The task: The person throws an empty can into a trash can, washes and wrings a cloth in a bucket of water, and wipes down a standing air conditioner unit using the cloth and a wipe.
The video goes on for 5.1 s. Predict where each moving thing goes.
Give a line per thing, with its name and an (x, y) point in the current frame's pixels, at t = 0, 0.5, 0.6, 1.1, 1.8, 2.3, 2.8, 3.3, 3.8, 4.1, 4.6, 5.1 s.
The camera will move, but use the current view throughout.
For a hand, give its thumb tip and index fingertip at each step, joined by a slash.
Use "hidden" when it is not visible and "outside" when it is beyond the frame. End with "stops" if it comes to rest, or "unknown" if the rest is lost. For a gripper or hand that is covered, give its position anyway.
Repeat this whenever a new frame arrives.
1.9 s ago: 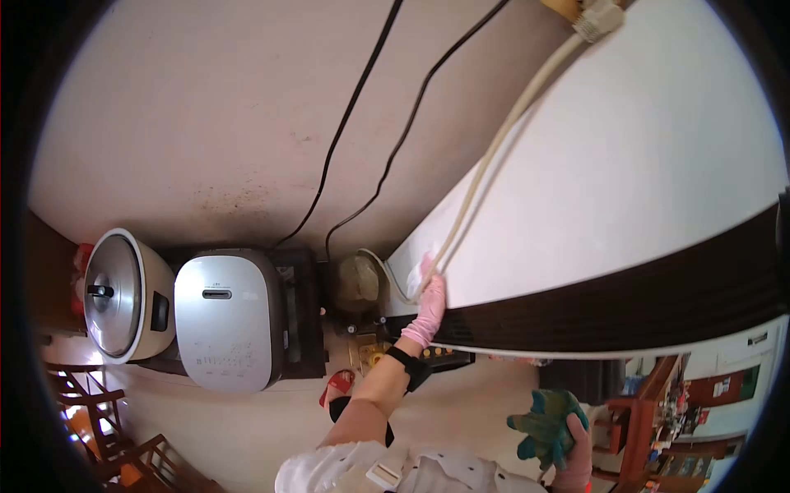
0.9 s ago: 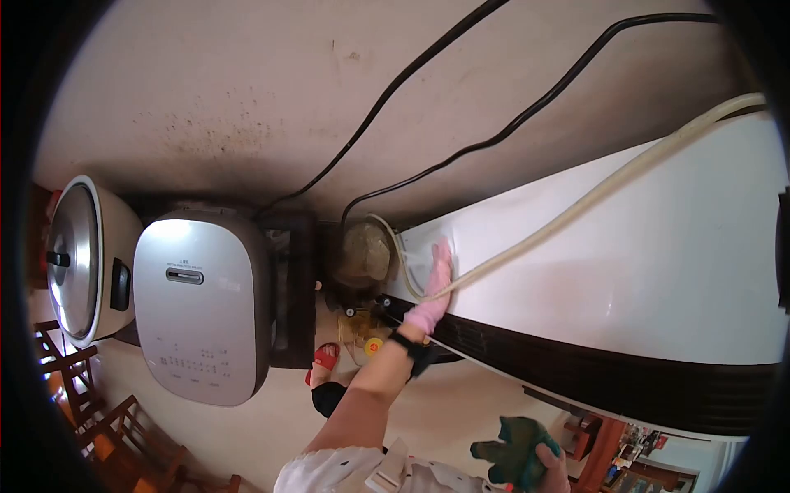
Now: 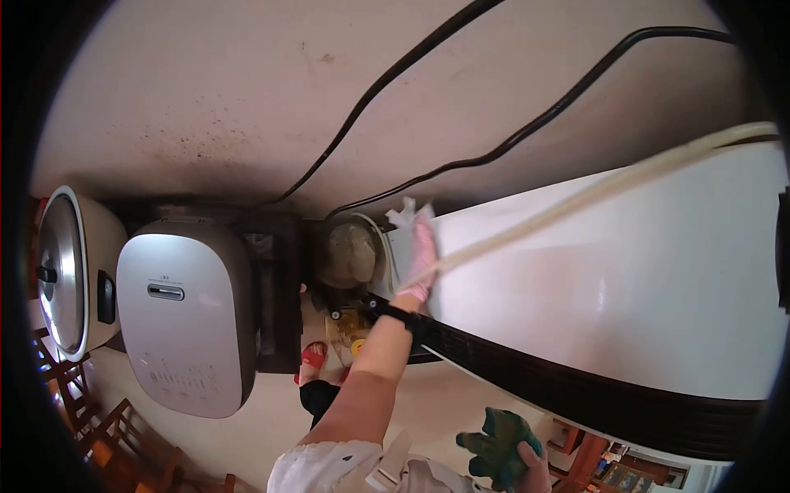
white wipe: (412, 218) (417, 291) (446, 311) (463, 291) (610, 304) (460, 287) (391, 267) (382, 239) (392, 223) (393, 302) (379, 288) (386, 295)
teal and yellow cloth: (499, 447) (501, 458) (495, 464) (511, 475) (524, 487) (508, 466) (488, 435) (474, 419) (468, 422) (470, 440) (475, 443) (462, 441)
left hand: (433, 234)/(431, 220) (428, 293)/(427, 284) (462, 325)/(459, 298) (477, 310)/(475, 280) (619, 343)/(631, 286) (462, 297)/(456, 269) (402, 255)/(401, 245) (377, 229)/(385, 232) (394, 231)/(410, 220) (396, 286)/(400, 277) (383, 273)/(385, 282) (390, 279)/(400, 276)
right hand: (520, 446)/(512, 435) (528, 454)/(512, 434) (525, 459)/(506, 444) (535, 478)/(522, 458) (548, 488)/(534, 470) (529, 469)/(516, 452) (496, 442)/(488, 434) (486, 427)/(478, 419) (488, 433)/(478, 428) (487, 442)/(479, 434) (485, 462)/(484, 442) (475, 444)/(468, 434)

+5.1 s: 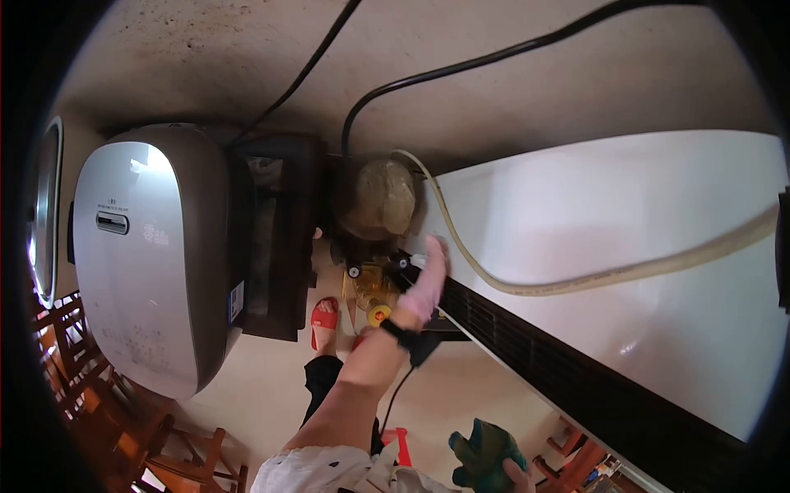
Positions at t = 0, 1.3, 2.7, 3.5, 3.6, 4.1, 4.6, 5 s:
white wipe: (422, 256) (439, 266) outside outside outside hidden hidden hidden
teal and yellow cloth: (486, 456) (491, 468) outside outside outside hidden hidden (755, 317)
left hand: (432, 235)/(443, 235) (435, 251)/(438, 246) unknown
right hand: (502, 463)/(495, 448) (509, 472)/(507, 450) outside outside outside unknown

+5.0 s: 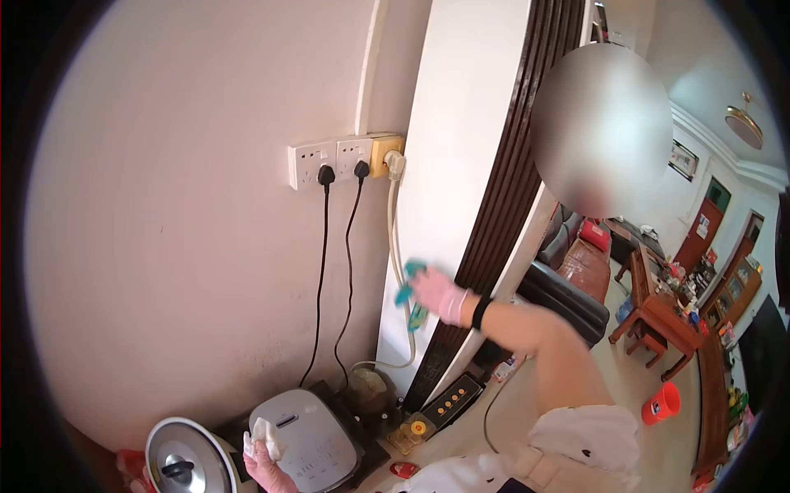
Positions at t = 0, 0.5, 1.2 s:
white wipe: (262, 439) (260, 396) (265, 322)
teal and yellow cloth: (413, 292) (346, 318) (478, 66)
left hand: (257, 441)/(252, 429) (329, 319)/(335, 309) (259, 317)/(262, 306)
right hand: (425, 293)/(424, 292) (354, 322)/(349, 296) (477, 68)/(470, 46)

